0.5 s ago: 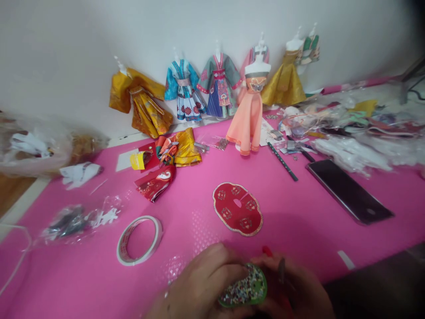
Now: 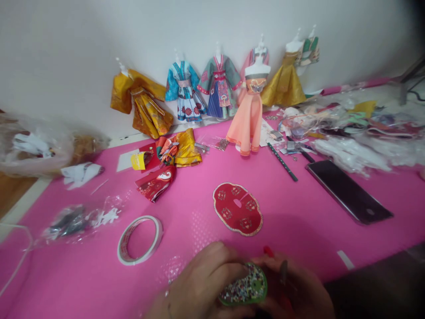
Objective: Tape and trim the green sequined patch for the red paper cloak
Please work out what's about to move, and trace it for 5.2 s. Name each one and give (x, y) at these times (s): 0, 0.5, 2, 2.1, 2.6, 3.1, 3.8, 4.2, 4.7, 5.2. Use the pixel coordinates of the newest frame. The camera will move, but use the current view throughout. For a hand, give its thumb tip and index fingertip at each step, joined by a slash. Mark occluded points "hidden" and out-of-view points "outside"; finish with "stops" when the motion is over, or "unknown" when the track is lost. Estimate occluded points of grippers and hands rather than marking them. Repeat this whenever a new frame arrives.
green oval tray of sequins: (244, 285) (242, 276) (243, 274) stops
red-handled scissors: (285, 291) (282, 281) stops
left hand: (256, 318)/(253, 275) (252, 299)/(252, 270) (247, 288)/(256, 278) (246, 287)/(257, 275) (250, 291)/(258, 277) (246, 290)/(257, 274) (247, 288)/(259, 273) (247, 289)/(258, 278) (246, 290)/(257, 279) (244, 286)/(258, 273)
right hand: (261, 300)/(259, 269) (259, 289)/(264, 259) stops

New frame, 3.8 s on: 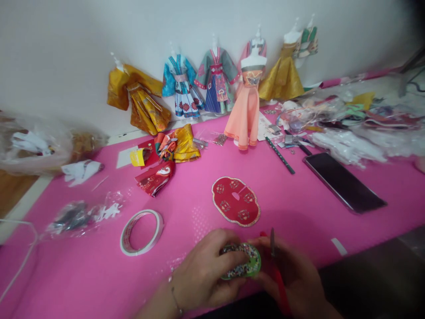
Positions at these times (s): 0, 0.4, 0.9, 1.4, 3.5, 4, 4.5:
green oval tray of sequins: (240, 261) (240, 261) (240, 261) (240, 260) (231, 254) (231, 254) (228, 250)
red-handled scissors: (276, 265) (276, 265) (275, 265) (276, 264) hidden hidden (295, 266)
left hand: (244, 274)/(255, 259) (244, 275)/(254, 264) (243, 275)/(254, 265) (241, 272)/(254, 259) (234, 267)/(240, 247) (235, 266)/(241, 246) (235, 259)/(235, 241)

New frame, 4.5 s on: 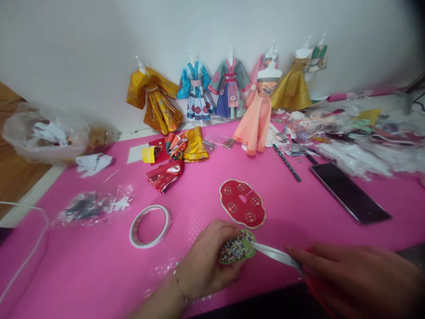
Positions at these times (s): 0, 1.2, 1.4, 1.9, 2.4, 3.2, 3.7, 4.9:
red-handled scissors: (302, 269) (296, 268) (296, 268) (295, 267) (295, 268) (305, 239) hidden (291, 243)
left hand: (242, 257)/(246, 239) (242, 255)/(246, 239) (241, 254)/(246, 238) (240, 254)/(246, 235) (243, 254)/(247, 235) (234, 249)/(244, 233) (237, 259)/(252, 244) (239, 259)/(253, 243)
right hand: (316, 269)/(290, 266) (311, 265)/(290, 266) (312, 265)/(292, 267) (312, 264)/(290, 266) (313, 267)/(286, 264) (319, 249)/(294, 239) unknown

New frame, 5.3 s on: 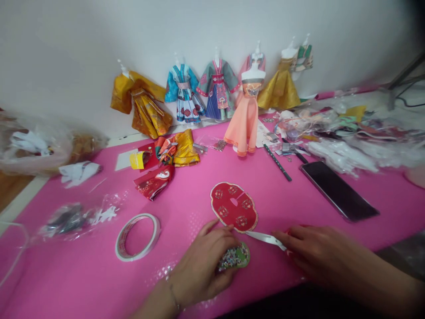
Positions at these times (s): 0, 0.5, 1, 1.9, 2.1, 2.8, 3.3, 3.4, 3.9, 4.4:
green oval tray of sequins: (233, 257) (232, 256) (233, 257) (232, 262) (232, 260) (232, 260) (225, 251) stops
red-handled scissors: (285, 247) (287, 246) (289, 244) (256, 244) (255, 244) (255, 246) (281, 279) (280, 280) (277, 282) (283, 271)
left hand: (231, 268)/(243, 249) (231, 264)/(242, 249) (233, 266)/(243, 251) (235, 272)/(245, 254) (233, 270)/(251, 255) (233, 274)/(244, 255) (227, 256)/(233, 243) stops

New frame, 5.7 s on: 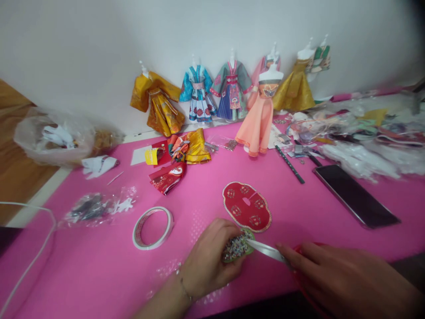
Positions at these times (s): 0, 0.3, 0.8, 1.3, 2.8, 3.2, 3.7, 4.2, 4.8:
green oval tray of sequins: (238, 245) (238, 245) (238, 245) (244, 252) (245, 254) (245, 254) (244, 252) (202, 208) (202, 204)
red-handled scissors: (292, 266) (292, 266) (297, 256) (304, 240) (301, 242) (301, 243) (301, 216) (288, 194) (279, 185)
left hand: (242, 255)/(246, 238) (242, 255)/(247, 237) (240, 251)/(246, 237) (243, 258)/(254, 248) (240, 261)/(255, 248) (239, 264)/(255, 249) (241, 262)/(256, 248) (207, 208)/(201, 200) (206, 209)/(202, 200)
right hand: (314, 268)/(285, 264) (312, 267)/(284, 263) (318, 263)/(287, 252) (315, 242)/(294, 236) (316, 239)/(288, 236) (317, 240)/(287, 235) (311, 224)/(296, 211) (291, 200)/(292, 197) (283, 193)/(278, 185)

